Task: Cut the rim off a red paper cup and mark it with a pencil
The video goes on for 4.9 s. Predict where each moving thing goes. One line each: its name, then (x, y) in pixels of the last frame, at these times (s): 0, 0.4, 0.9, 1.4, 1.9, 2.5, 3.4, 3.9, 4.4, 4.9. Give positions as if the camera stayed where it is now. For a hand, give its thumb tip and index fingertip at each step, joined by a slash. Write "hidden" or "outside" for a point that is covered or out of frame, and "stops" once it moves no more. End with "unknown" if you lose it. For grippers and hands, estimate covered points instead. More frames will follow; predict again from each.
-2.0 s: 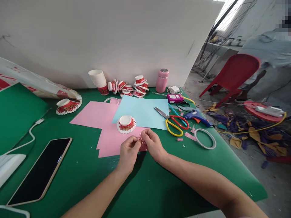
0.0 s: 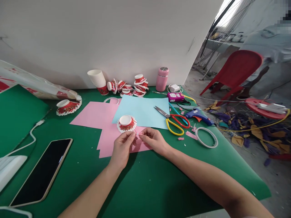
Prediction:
small pink paper bow: (138, 136) (138, 136) (138, 136) (138, 135) (133, 133) (126, 126) (120, 129) (126, 125) (125, 127) (128, 130)
left hand: (135, 132)/(136, 136) (137, 133)/(137, 137) (137, 134)/(137, 137) (134, 132)/(135, 136) (128, 130)/(129, 134) (118, 125)/(120, 128) (115, 128)/(117, 130) (121, 123)/(123, 124) (122, 125)/(122, 128) (125, 127)/(125, 130)
right hand: (139, 134)/(141, 137) (139, 133)/(142, 137) (139, 134)/(142, 137) (139, 134)/(140, 134) (140, 135)/(139, 133) (133, 124)/(132, 122) (125, 121)/(128, 108) (127, 125)/(131, 106) (135, 124)/(133, 120) (128, 133)/(128, 125)

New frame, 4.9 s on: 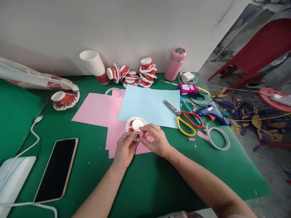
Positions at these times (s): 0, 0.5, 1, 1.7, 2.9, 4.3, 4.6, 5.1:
small pink paper bow: (138, 135) (139, 135) (138, 135) (138, 135) (149, 124) (140, 134) (140, 136) (138, 136)
left hand: (135, 133)/(135, 134) (135, 134)/(137, 134) (135, 133)/(135, 132) (137, 133)/(137, 133) (139, 131)/(138, 125) (139, 131)/(141, 127) (137, 130)/(140, 126) (135, 129)/(140, 124)
right hand: (139, 138)/(138, 129) (139, 138)/(137, 134) (144, 135)/(141, 131) (144, 135)/(142, 137) (153, 123)/(151, 126) (144, 133)/(142, 134) (143, 139)/(143, 137) (145, 136)/(143, 134)

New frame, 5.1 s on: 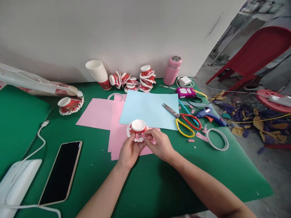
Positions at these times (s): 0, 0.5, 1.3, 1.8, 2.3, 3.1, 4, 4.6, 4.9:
left hand: (136, 131)/(141, 126) (137, 132)/(141, 127) (137, 133)/(141, 128) (138, 134)/(140, 130) (142, 137)/(143, 132) (141, 134)/(142, 129) stops
right hand: (146, 138)/(144, 136) (144, 136)/(142, 139) (145, 135)/(142, 137) (144, 135)/(142, 136) (145, 136)/(144, 134) (145, 134)/(146, 130) (144, 136)/(144, 137) (144, 137)/(144, 136) (146, 136)/(146, 134)

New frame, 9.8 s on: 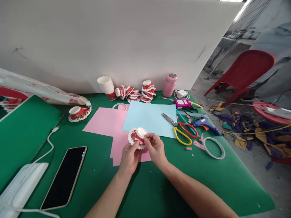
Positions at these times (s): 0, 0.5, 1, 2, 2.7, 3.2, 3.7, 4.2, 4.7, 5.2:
left hand: (140, 139)/(141, 137) (139, 141)/(140, 140) (139, 144)/(140, 140) (142, 145)/(143, 146) (140, 143)/(141, 143) (140, 146)/(143, 148) (139, 147)/(142, 146) (140, 148)/(143, 148) (140, 148)/(143, 148) (137, 141)/(137, 137)
right hand: (145, 138)/(145, 137) (143, 144)/(141, 146) (143, 145)/(142, 148) (144, 145)/(142, 146) (143, 145)/(142, 148) (144, 147)/(143, 148) (144, 146)/(142, 148) (144, 147)/(143, 149) (144, 148)/(143, 150) (145, 146)/(144, 146)

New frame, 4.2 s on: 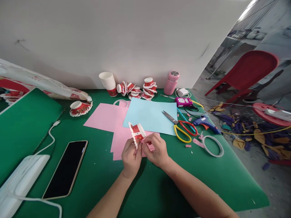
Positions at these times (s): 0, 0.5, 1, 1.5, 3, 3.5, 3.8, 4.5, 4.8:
left hand: (141, 143)/(143, 143) (141, 143)/(143, 143) (137, 136)/(137, 133) (140, 137)/(139, 134) (140, 140)/(139, 138) (140, 141)/(139, 141) (147, 143)/(144, 137) (144, 139)/(137, 132) (143, 139)/(136, 132)
right hand: (144, 142)/(143, 144) (145, 143)/(143, 145) (145, 142)/(144, 142) (145, 141)/(144, 142) (143, 138)/(145, 142) (144, 139)/(146, 142) (147, 138)/(149, 140) (144, 139)/(145, 141) (144, 140)/(145, 142)

